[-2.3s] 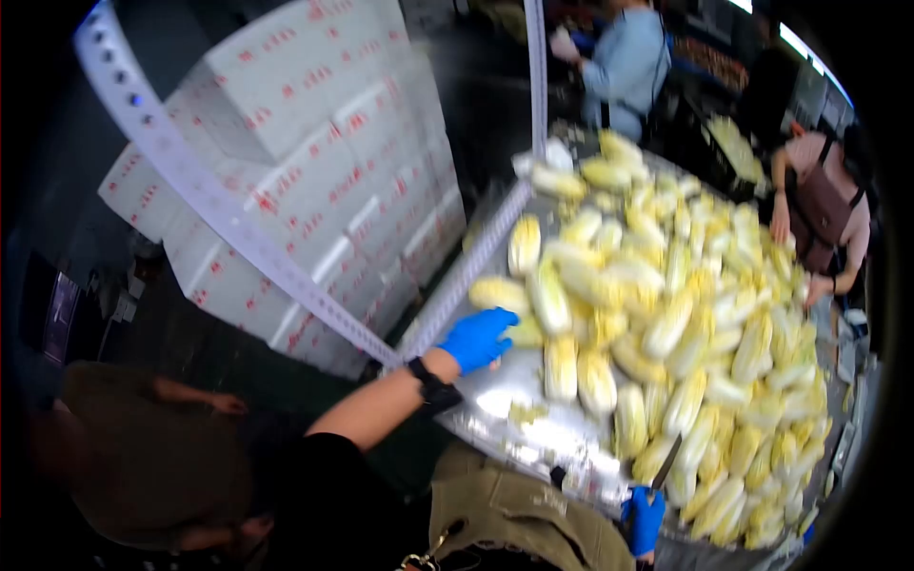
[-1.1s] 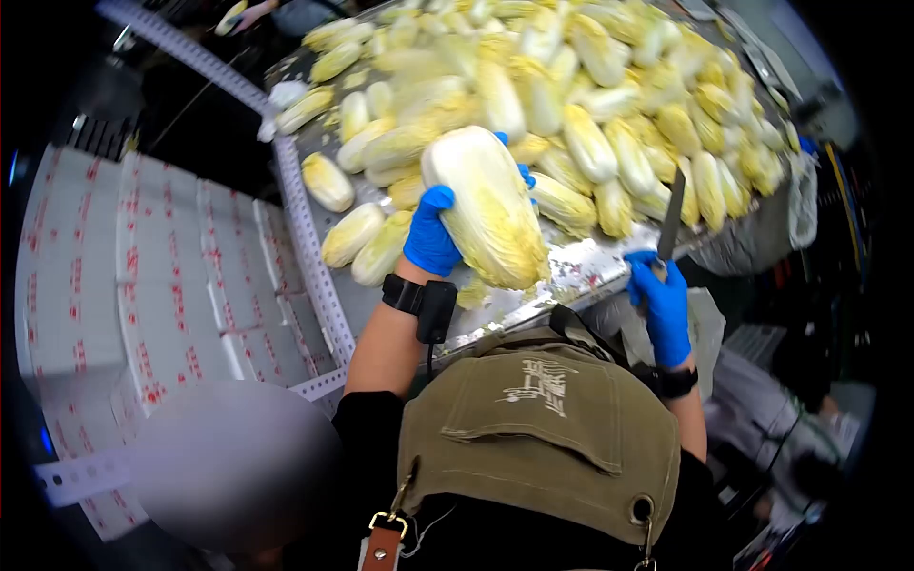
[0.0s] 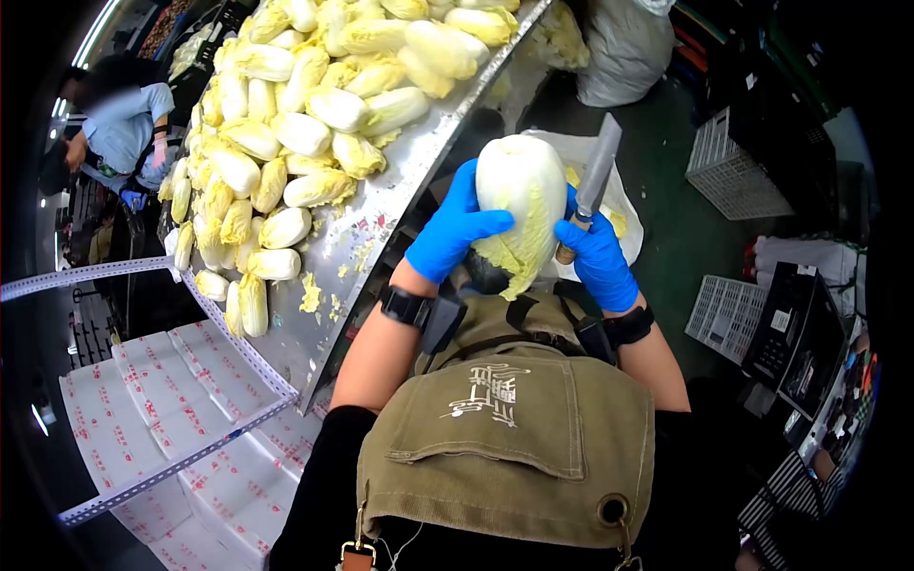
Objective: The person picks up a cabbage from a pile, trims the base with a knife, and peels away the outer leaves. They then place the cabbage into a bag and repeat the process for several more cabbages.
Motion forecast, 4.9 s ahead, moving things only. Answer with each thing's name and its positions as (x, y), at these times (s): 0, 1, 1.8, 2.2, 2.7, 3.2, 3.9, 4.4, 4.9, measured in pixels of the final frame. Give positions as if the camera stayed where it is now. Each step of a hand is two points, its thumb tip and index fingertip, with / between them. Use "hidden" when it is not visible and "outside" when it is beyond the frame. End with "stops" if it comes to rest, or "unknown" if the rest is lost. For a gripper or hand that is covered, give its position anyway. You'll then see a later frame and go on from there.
kitchen knife with wooden handle: (591, 186) (570, 213) (619, 174) (642, 190) (633, 163) (638, 163) (618, 157) (631, 165) (608, 125)
pale yellow napa cabbage: (520, 211) (548, 201) (564, 189) (542, 178) (563, 175) (585, 178) (565, 166) (531, 170) (541, 162)
left hand: (510, 212)/(509, 163) (559, 219)/(571, 198) (567, 206)/(573, 183) (544, 165)/(550, 160) (564, 159)/(575, 149) (561, 127)/(584, 141) (569, 152)/(582, 129) (556, 168)/(560, 147) (534, 138)/(548, 131)
right hand: (556, 224)/(551, 185) (602, 235)/(606, 239) (596, 201)/(598, 177) (612, 201)/(617, 200) (600, 180)/(605, 168) (603, 188)/(605, 170) (595, 171)/(595, 160) (609, 183)/(603, 171) (573, 164)/(580, 150)

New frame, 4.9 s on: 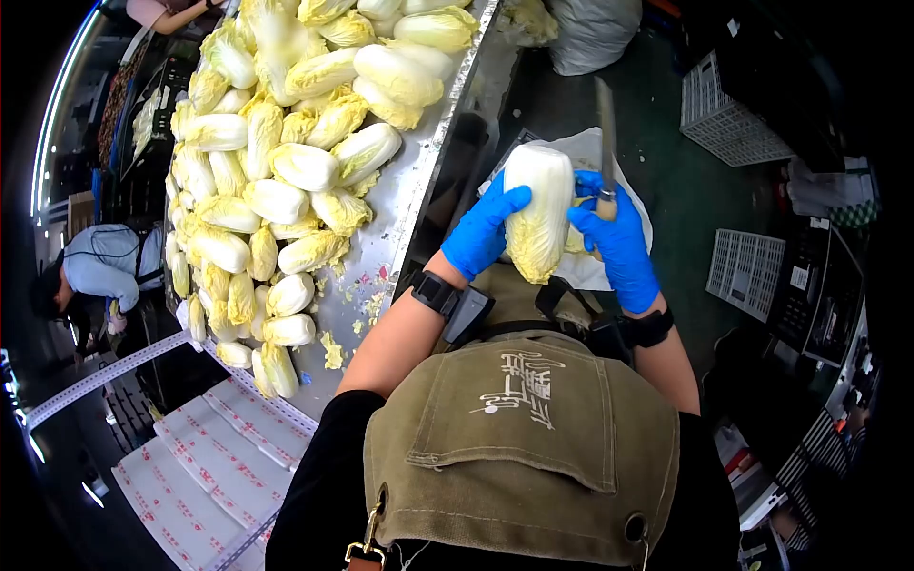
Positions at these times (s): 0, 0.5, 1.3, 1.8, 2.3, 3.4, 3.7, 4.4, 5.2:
kitchen knife with wooden handle: (607, 150) (639, 163) (626, 149) (613, 153) (618, 164) (627, 198) (616, 184) (628, 162) (628, 185)
pale yellow napa cabbage: (537, 210) (522, 193) (564, 188) (565, 194) (563, 210) (507, 182) (576, 196) (576, 204) (516, 218)
left hand: (526, 190)/(539, 164) (511, 166)/(513, 144) (560, 193)/(547, 144) (573, 205)/(557, 152) (571, 220)/(569, 175) (494, 169)/(501, 146) (571, 198)/(564, 158) (577, 204)/(572, 171) (536, 217)/(538, 198)
right hand: (573, 207)/(579, 183) (611, 194)/(605, 175) (584, 197)/(588, 167) (576, 215)/(597, 176) (581, 224)/(593, 191) (611, 217)/(616, 207) (573, 211)/(600, 174) (583, 215)/(601, 191) (617, 231)/(613, 210)

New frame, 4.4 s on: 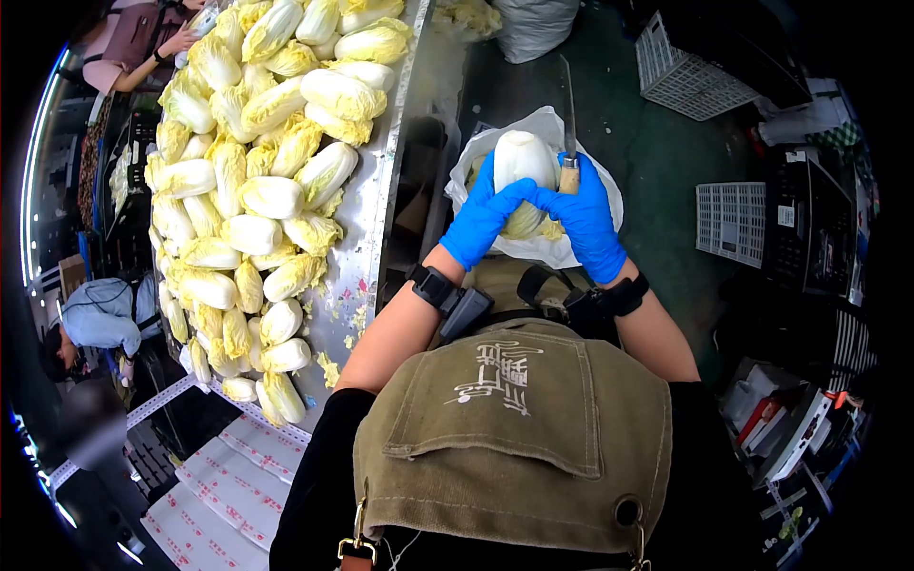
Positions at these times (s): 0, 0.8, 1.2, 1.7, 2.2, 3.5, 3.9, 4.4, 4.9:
kitchen knife with wooden handle: (568, 128) (576, 152) (549, 159) (552, 156) (605, 136) (559, 143) (570, 154) (550, 151) (555, 156)
pale yellow napa cabbage: (524, 181) (473, 208) (514, 192) (515, 200) (495, 216) (524, 201) (497, 222) (507, 199) (510, 207)
left hand: (522, 179)/(516, 150) (491, 202)/(492, 184) (506, 173)/(506, 155) (511, 175)/(520, 163) (487, 176)/(533, 186) (527, 194)/(530, 169) (500, 197)/(518, 196) (479, 175)/(510, 168) (494, 185)/(514, 177)
right hand: (532, 190)/(549, 164) (573, 199)/(567, 181) (519, 181)/(537, 155) (532, 199)/(534, 175) (571, 160)/(569, 158) (535, 192)/(543, 171) (562, 207)/(562, 184) (528, 195)/(537, 177) (533, 202)/(538, 182)

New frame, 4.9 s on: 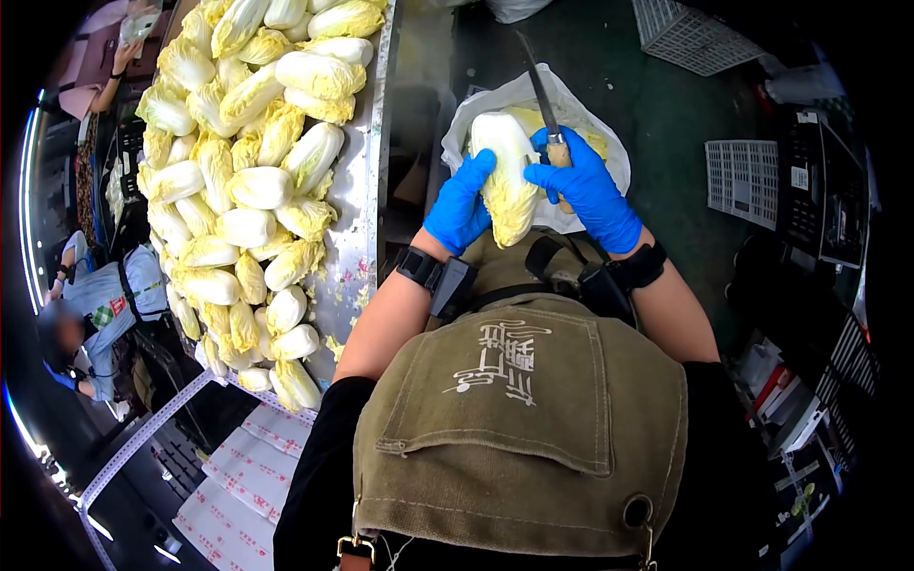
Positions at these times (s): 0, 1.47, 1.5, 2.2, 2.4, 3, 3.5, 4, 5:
kitchen knife with wooden handle: (548, 117) (555, 116) (556, 113) (561, 135) (558, 131) (554, 103) (529, 99) (541, 104) (523, 185)
pale yellow napa cabbage: (504, 176) (502, 177) (502, 176) (516, 170) (515, 168) (515, 149) (497, 163) (480, 181) (513, 197)
left hand: (485, 153)/(507, 142) (484, 155)/(512, 138) (485, 152)/(514, 137) (525, 174)/(521, 134) (516, 160)/(521, 135) (522, 152)/(507, 120) (503, 166)/(503, 115) (501, 186)/(509, 154) (543, 206)/(552, 175)
right hand: (528, 170)/(533, 147) (534, 179)/(543, 145) (532, 179)/(541, 144) (526, 182)/(541, 137) (525, 190)/(538, 140) (541, 166)/(545, 132) (526, 166)/(501, 126) (547, 167)/(538, 145) (583, 199)/(589, 190)

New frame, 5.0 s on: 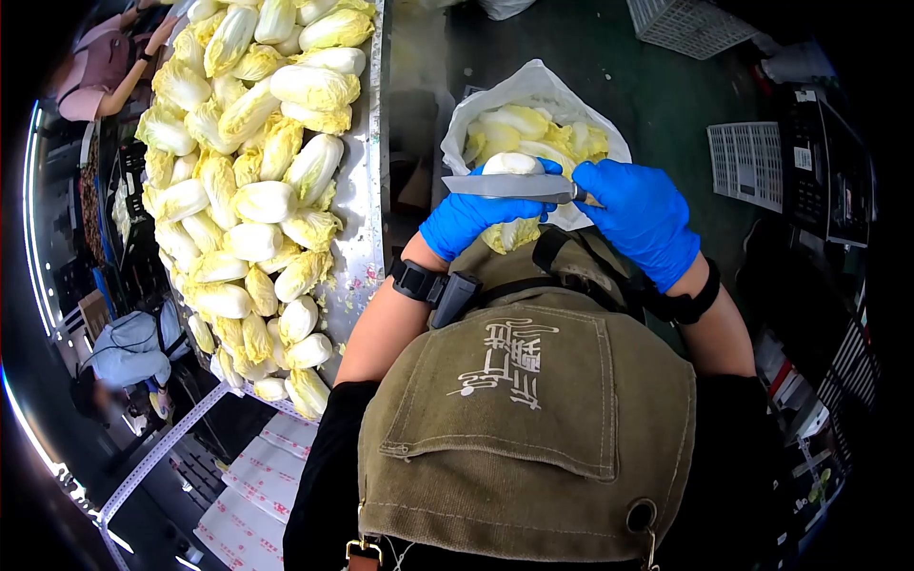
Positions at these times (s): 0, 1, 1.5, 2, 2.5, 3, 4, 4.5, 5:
kitchen knife with wooden handle: (521, 187) (557, 110) (573, 111) (536, 162) (547, 156) (529, 192) (566, 145) (590, 81) (543, 136)
pale yellow napa cabbage: (511, 200) (532, 167) (518, 185) (493, 202) (505, 227) (511, 230) (500, 203) (555, 220) (482, 233)
left hand: (542, 207)/(550, 175) (539, 147)/(534, 120) (533, 175)/(530, 147) (518, 191)/(522, 163) (519, 260)/(540, 215) (520, 246)/(545, 204) (485, 156)/(543, 173) (582, 211)/(577, 164) (441, 208)/(463, 168)
right hand: (582, 197)/(588, 188) (532, 183)/(553, 129) (558, 179)/(559, 141) (572, 188)/(574, 157) (584, 191)/(589, 178) (571, 217)/(580, 201) (584, 185)/(591, 178) (577, 141)/(577, 135) (533, 205)/(523, 195)

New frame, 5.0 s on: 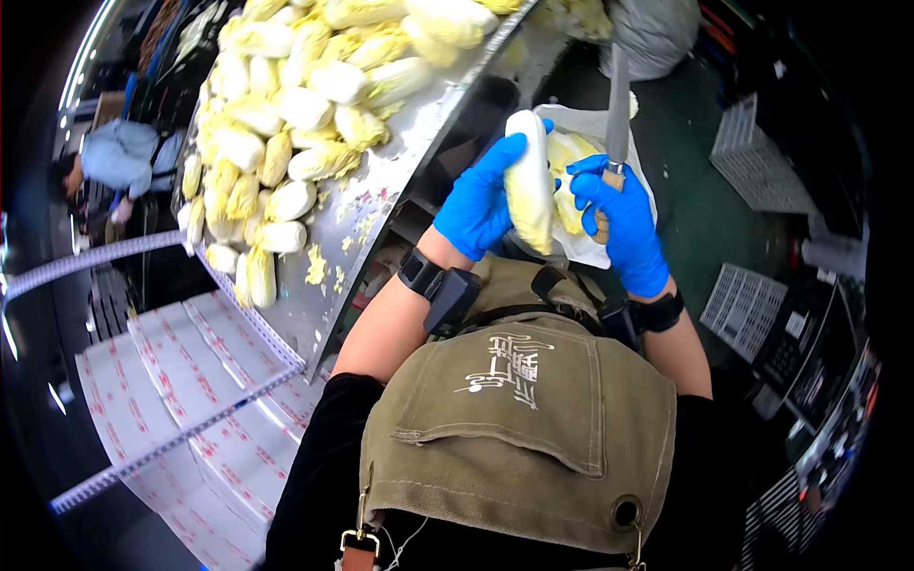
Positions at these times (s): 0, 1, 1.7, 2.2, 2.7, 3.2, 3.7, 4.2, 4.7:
kitchen knife with wooden handle: (617, 136) (597, 143) (562, 198) (567, 202) (643, 191) (545, 184) (481, 151) (396, 141) (406, 151)
pale yellow napa cabbage: (528, 181) (482, 174) (545, 194) (549, 192) (532, 181) outside hidden hidden hidden
pale yellow napa cabbage: (219, 193) (219, 193) (219, 193) (219, 193) (219, 193) (219, 193) (219, 193) (219, 193) (163, 232)
left hand: (514, 137)/(541, 129) (488, 178)/(518, 149) (563, 217)/(579, 175) (564, 223)/(578, 169) (554, 212)/(567, 167) outside (238, 138)/(238, 108) (199, 237)/(237, 236) (158, 238)/(171, 215)
right hand: (583, 180)/(576, 173) (589, 189)/(605, 170) (599, 235)/(612, 218) (600, 242)/(615, 232) (637, 219)/(648, 217) (541, 215)/(560, 213) (481, 186)/(490, 182) (403, 173)/(404, 172) (406, 181)/(411, 180)

